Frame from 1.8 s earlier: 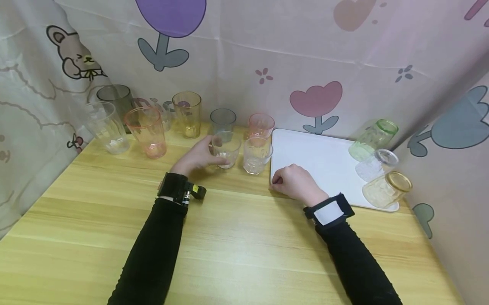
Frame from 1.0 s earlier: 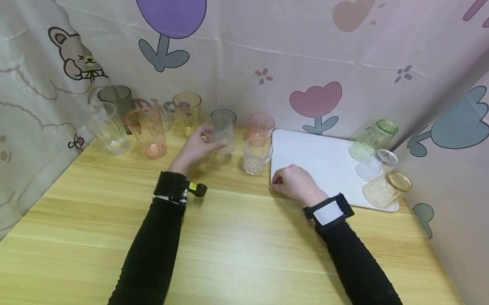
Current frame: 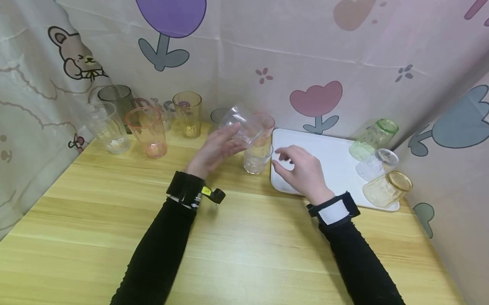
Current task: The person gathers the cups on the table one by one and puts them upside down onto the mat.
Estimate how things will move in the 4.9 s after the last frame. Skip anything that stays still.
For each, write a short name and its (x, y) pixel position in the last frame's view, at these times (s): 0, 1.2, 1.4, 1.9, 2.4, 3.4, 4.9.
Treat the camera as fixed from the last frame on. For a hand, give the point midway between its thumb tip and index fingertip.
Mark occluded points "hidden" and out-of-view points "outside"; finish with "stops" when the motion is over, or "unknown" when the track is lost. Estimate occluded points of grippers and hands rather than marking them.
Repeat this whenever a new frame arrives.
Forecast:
short clear textured glass: (244, 125) (267, 136) (268, 137) (298, 129) (335, 123) (338, 140) (341, 141)
left hand: (246, 124) (268, 134) (270, 135) (287, 153) (295, 189) (289, 192) (292, 179)
right hand: (279, 158) (280, 149) (283, 147) (314, 132) (349, 114) (350, 122) (347, 108)

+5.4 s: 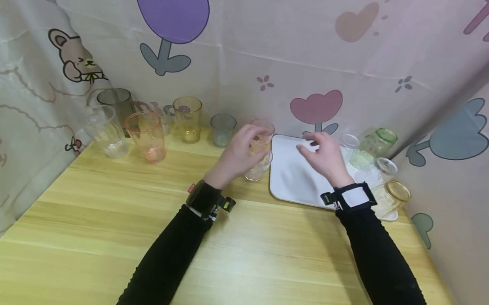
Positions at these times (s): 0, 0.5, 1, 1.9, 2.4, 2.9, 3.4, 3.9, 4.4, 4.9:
clear faceted glass: (258, 164) (258, 164) (256, 161) (256, 161) (255, 154) (264, 146) (271, 144) (278, 142) (302, 142) (323, 142)
left hand: (272, 140) (252, 144) (253, 159) (256, 159) (257, 152) (262, 144) (269, 141) (273, 149) (286, 171) (288, 194)
right hand: (306, 141) (277, 185) (276, 197) (277, 197) (276, 186) (282, 154) (284, 152) (294, 148) (314, 139) (333, 136)

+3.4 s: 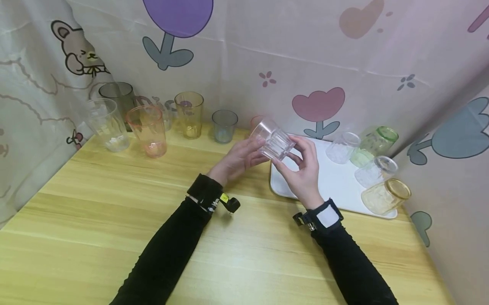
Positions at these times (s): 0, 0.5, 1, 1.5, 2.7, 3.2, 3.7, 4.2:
clear faceted glass: (273, 140) (280, 138) (304, 138) (325, 139) (345, 163) (346, 166) (346, 167) (350, 166)
left hand: (270, 137) (275, 145) (287, 167) (289, 191) stops
right hand: (286, 148) (295, 145) (316, 136) (335, 133) (359, 148) (359, 150) (359, 152) (359, 144)

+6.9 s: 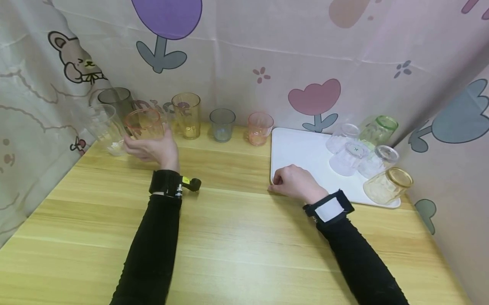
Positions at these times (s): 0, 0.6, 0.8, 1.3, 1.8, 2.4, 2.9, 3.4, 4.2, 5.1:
tall pink glass: (147, 131) (148, 131) (149, 128) (161, 120) (187, 112) (226, 119) (251, 131) (262, 138) (289, 131) (333, 156)
left hand: (144, 127) (147, 127) (149, 126) (159, 116) (181, 110) (220, 112) (251, 124) (262, 132) (281, 148) (283, 189)
right hand: (277, 190) (278, 190) (278, 190) (278, 190) (277, 189) (278, 150) (277, 146) (275, 150) (306, 131) (342, 133)

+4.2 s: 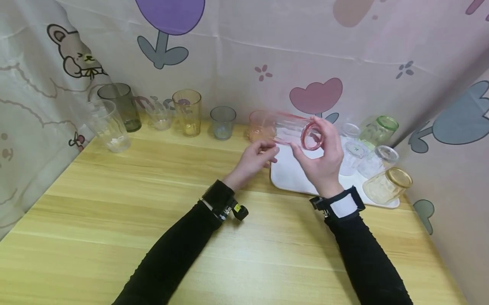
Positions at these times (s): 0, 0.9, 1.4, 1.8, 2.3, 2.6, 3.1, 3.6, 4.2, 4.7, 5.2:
tall pink glass: (294, 130) (337, 155) (353, 170) (356, 175) (357, 177) stops
left hand: (282, 147) (284, 188) (284, 189) (285, 189) (285, 188) (284, 188) (284, 189) (283, 188) (266, 161) (219, 116) (135, 89)
right hand: (308, 131) (344, 133) (360, 150) (365, 158) (369, 161) (369, 152) (346, 135) (311, 151) (286, 168) (283, 181) (280, 183)

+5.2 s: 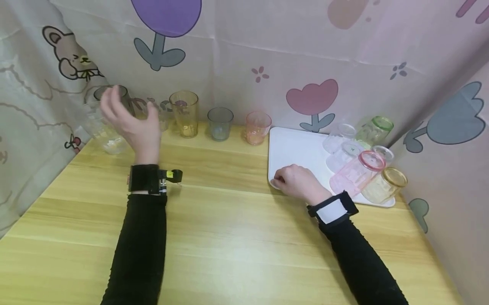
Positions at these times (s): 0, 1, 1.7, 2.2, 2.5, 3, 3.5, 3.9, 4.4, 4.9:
tall clear glass: (103, 131) (99, 126) (108, 127) (134, 110) (155, 105) (186, 107) (221, 119) (243, 131) (261, 142) (270, 137)
left hand: (132, 90) (96, 124) (107, 119) (131, 106) (151, 101) (184, 102) (223, 113) (245, 125) (260, 139) (265, 141)

